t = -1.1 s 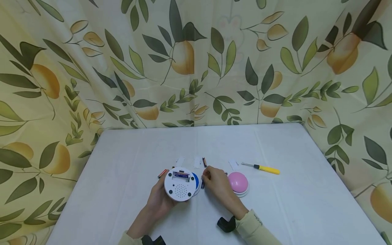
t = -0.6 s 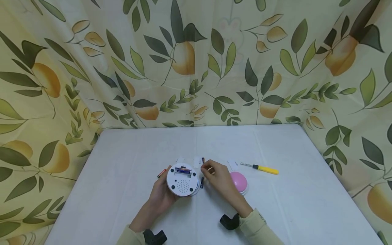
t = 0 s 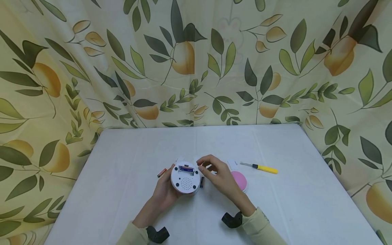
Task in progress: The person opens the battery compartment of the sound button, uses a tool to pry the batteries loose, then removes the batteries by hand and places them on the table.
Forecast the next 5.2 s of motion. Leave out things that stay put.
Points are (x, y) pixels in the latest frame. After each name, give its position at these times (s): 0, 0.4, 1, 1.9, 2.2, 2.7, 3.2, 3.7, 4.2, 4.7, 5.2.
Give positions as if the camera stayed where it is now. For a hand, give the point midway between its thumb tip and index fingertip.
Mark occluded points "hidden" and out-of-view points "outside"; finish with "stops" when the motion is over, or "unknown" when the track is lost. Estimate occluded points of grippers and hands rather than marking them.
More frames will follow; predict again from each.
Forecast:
green and white sound button: (186, 178) (188, 180) (189, 181) (189, 181) (188, 181) (186, 180) (185, 181) (181, 179) (179, 177) (178, 174) (177, 171)
purple battery: (187, 169) (189, 171) (190, 172) (191, 173) (195, 172) (200, 162) (206, 152) (209, 150) (212, 151) stops
right hand: (205, 165) (201, 171) (199, 174) (200, 175) (203, 174) (209, 164) (214, 154) (217, 151) stops

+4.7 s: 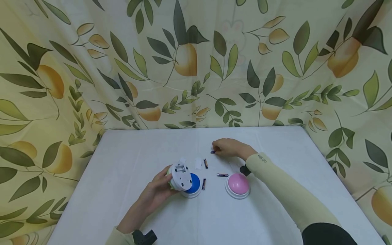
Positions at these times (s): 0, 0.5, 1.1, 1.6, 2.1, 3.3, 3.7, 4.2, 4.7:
green and white sound button: (180, 176) (179, 172) (178, 169) (179, 168) (173, 165) (148, 172) stops
left hand: (183, 169) (185, 167) (187, 163) (188, 166) (181, 164) (156, 171) (154, 174) stops
right hand: (222, 153) (220, 150) (211, 153) (196, 160) (187, 162) (161, 172) (161, 175) (163, 175) (170, 171)

